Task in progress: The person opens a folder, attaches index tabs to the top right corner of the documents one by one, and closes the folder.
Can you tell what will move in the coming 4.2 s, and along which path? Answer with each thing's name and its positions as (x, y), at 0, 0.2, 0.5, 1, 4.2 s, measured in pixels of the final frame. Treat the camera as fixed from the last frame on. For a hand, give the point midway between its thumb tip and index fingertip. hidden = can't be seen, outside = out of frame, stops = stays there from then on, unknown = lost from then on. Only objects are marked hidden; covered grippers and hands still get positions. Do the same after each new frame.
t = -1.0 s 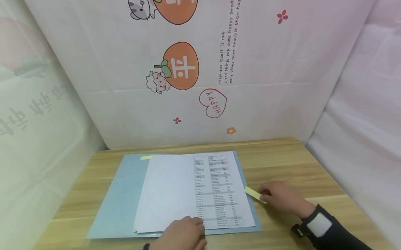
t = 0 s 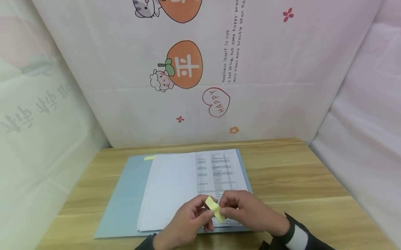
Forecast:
right hand: (224, 212) (223, 208) (221, 210) (221, 208) (268, 185)

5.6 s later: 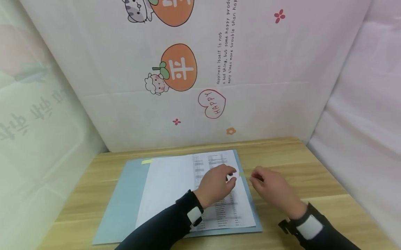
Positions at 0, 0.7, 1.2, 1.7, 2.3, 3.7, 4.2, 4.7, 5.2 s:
yellow index tab: (244, 174) (234, 166) (228, 157) (226, 154) (229, 153) hidden hidden (227, 154) (232, 152)
left hand: (240, 176) (222, 170) (226, 168) (227, 169) (229, 165) (228, 169) stops
right hand: (256, 180) (242, 167) (237, 155) (235, 152) (236, 152) (234, 158) (235, 160) (233, 164) (239, 199)

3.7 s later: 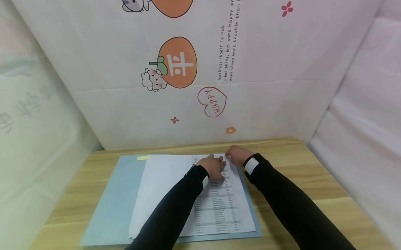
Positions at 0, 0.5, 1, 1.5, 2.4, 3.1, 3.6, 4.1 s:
left hand: (228, 170) (229, 171) (229, 171) (229, 171) (233, 223) (230, 216) (228, 216) (234, 214)
right hand: (234, 158) (236, 161) (234, 165) (240, 202) (246, 220) (256, 210) (247, 212) (243, 210)

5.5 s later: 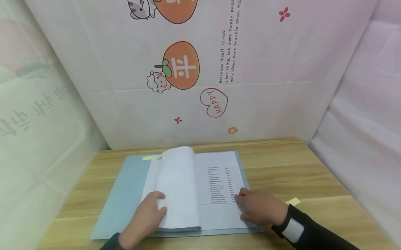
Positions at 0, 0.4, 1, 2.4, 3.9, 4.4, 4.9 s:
left hand: (169, 202) (157, 216) (200, 238) (201, 239) (201, 239) stops
right hand: (242, 209) (242, 208) (216, 211) (196, 174) (288, 201) (292, 203) (291, 204)

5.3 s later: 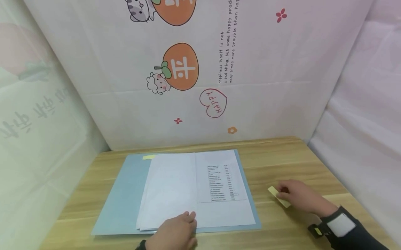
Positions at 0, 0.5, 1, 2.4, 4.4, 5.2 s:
pad of yellow index tabs: (279, 197) (252, 196) (224, 202) (212, 202) (236, 249) (262, 216)
yellow index tab: hidden hidden hidden hidden (235, 193) (251, 186)
left hand: (201, 234) (203, 228) (219, 201) (217, 201) outside unknown
right hand: (282, 195) (253, 192) (225, 196) (220, 203) (244, 197) (260, 190)

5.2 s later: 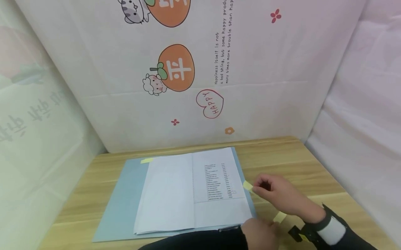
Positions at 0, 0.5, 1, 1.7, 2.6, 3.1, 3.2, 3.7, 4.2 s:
pad of yellow index tabs: (260, 217) (273, 200) (268, 199) stops
yellow index tab: (249, 186) (252, 176) (252, 174) (240, 151) (227, 152) stops
right hand: (257, 190) (260, 180) (258, 173) (246, 152) (233, 150) (233, 147) (232, 147) (231, 154) (237, 158)

